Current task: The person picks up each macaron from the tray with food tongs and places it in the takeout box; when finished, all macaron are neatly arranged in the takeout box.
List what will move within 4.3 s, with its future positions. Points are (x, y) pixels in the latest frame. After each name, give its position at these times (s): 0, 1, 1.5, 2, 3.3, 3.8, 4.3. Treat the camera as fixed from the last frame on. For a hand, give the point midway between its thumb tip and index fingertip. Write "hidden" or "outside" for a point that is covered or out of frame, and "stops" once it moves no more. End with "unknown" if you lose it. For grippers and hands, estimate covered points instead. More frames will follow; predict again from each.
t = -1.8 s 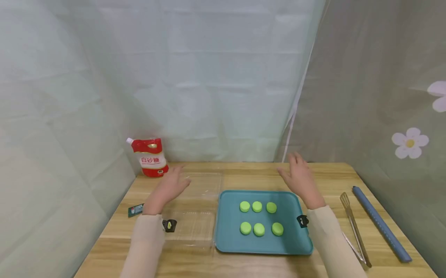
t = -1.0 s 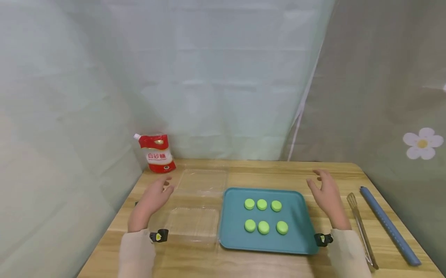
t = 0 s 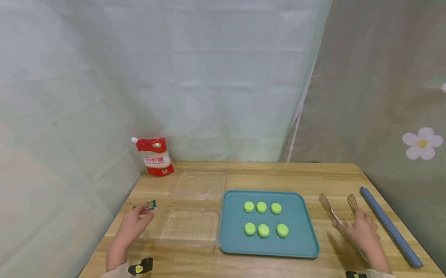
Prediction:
metal food tongs: (348, 223) (349, 226) hidden hidden (316, 201) (300, 201) (284, 205)
left hand: (143, 209) (144, 215) (146, 216) (149, 218) stops

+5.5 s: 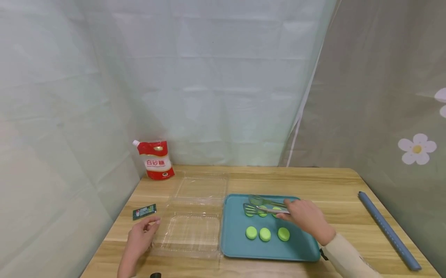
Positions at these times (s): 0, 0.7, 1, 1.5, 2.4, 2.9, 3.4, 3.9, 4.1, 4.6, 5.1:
metal food tongs: (273, 207) (272, 207) (272, 205) (270, 199) (256, 189) (241, 186) (221, 187) (204, 196) (201, 200) (197, 207) (197, 209)
green macaron: (250, 211) (250, 209) (251, 206) (249, 200) (236, 190) (221, 187) (201, 188) (184, 199) (181, 204) (178, 214) (179, 219)
right hand: (277, 217) (275, 216) (276, 214) (275, 207) (265, 197) (249, 194) (231, 195) (213, 201) (209, 204) (204, 210) (202, 214)

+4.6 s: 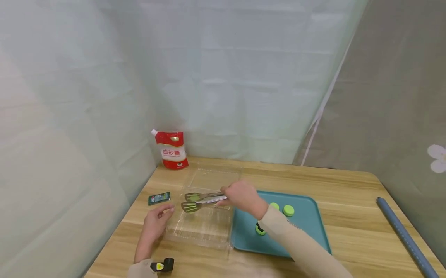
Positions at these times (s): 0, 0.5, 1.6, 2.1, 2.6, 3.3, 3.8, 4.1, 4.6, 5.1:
metal food tongs: (210, 199) (209, 201) (221, 195) (231, 193) (247, 193) (264, 193) (277, 195) (283, 200) (292, 205) (297, 209)
right hand: (216, 202) (214, 206) (227, 202) (237, 200) (253, 203) (268, 204) (281, 207) (288, 212) (299, 217) (302, 220)

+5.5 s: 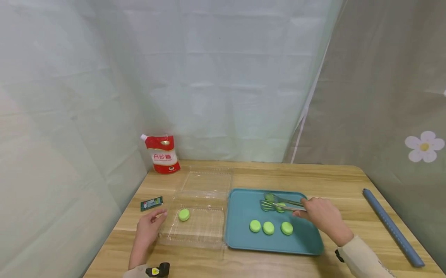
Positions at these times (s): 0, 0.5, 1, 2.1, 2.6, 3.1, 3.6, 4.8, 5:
metal food tongs: (289, 205) (287, 203) (284, 200) (267, 190) (255, 189) (240, 189) (231, 194) (218, 206) (219, 207)
green macaron: (268, 205) (266, 203) (263, 200) (246, 188) (233, 186) (220, 189) (210, 195) (200, 212) (200, 213)
right hand: (294, 215) (292, 214) (290, 212) (276, 202) (264, 200) (249, 200) (239, 203) (224, 212) (224, 213)

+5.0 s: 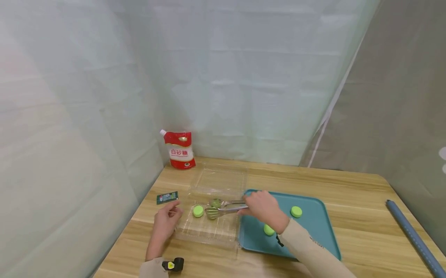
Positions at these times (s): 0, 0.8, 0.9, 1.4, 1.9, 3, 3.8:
metal food tongs: (233, 207) (244, 202) (247, 201) (267, 202) (291, 207) (321, 218) (318, 219)
right hand: (238, 213) (250, 212) (253, 212) (275, 216) (298, 220) (327, 234) (325, 234)

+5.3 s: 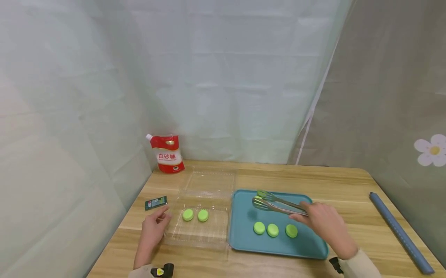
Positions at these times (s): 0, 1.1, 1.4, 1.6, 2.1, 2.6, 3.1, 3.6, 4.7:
metal food tongs: (284, 205) (258, 205) (249, 208) (245, 207) (238, 203) (221, 215) (243, 206) (262, 207) (284, 227)
green macaron: (261, 201) (232, 202) (223, 205) (220, 206) (202, 222) (180, 227) stops
right hand: (292, 220) (266, 219) (256, 220) (253, 219) (244, 211) (230, 222) (250, 217) (270, 220) (292, 237)

